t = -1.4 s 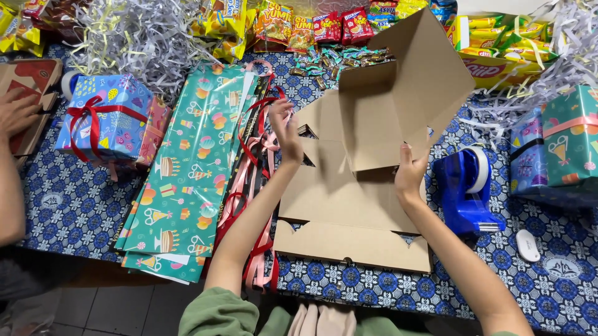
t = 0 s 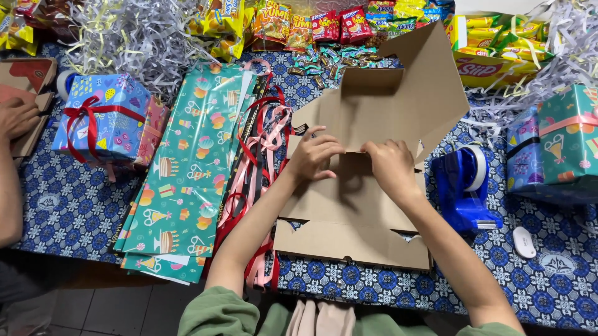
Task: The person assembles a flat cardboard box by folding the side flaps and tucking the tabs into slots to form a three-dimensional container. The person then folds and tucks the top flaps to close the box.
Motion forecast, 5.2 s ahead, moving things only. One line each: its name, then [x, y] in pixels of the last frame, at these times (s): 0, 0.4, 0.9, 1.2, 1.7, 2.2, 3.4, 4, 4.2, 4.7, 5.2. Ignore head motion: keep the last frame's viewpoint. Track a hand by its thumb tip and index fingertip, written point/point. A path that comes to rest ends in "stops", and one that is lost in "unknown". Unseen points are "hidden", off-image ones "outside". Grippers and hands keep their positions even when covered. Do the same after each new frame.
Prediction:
brown cardboard box with red exterior: [397, 96] [404, 104] [401, 102] [399, 101] [398, 102] [397, 101] [385, 94] [378, 87] [377, 87] [372, 85] [370, 88]
left hand: [337, 179]/[345, 152] [338, 158]/[348, 148] [342, 147]/[337, 145] [339, 138]/[333, 139] [347, 143]/[342, 139] [351, 143]/[348, 141] [346, 139]/[341, 139] [335, 129]/[328, 130] [339, 132]/[332, 132] [341, 133]/[335, 133] [346, 139]/[339, 138]
right hand: [375, 153]/[368, 152] [365, 148]/[361, 144] [366, 147]/[362, 142] [363, 144]/[360, 141] [360, 139]/[359, 143] [358, 150]/[360, 144] [411, 144]/[399, 138] [394, 147]/[389, 138] [390, 145]/[393, 141] [378, 131]/[380, 132] [378, 131]/[374, 137]

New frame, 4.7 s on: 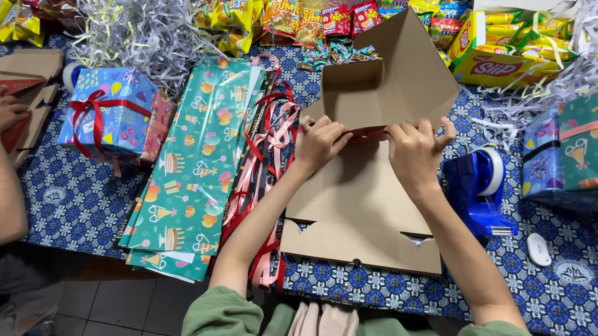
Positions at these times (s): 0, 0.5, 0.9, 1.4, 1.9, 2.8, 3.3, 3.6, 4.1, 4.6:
brown cardboard box with red exterior: [385, 84] [382, 87] [383, 92] [385, 97] [382, 102] [376, 99] [374, 110] [370, 129] [370, 136] [369, 137]
left hand: [351, 133]/[344, 133] [356, 139]/[348, 137] [362, 146]/[355, 143] [365, 149]/[358, 146] [365, 147]/[358, 145] [368, 150]/[361, 149] [315, 112]/[314, 88] [334, 120]/[325, 92] [337, 104]/[331, 109] [324, 115]/[331, 114]
right hand: [389, 131]/[392, 133] [390, 131]/[385, 138] [397, 139]/[393, 147] [403, 140]/[393, 148] [400, 145]/[391, 147] [387, 142]/[379, 142] [401, 151]/[400, 155] [404, 157]/[403, 159] [406, 138]/[408, 141] [384, 120]/[416, 131]

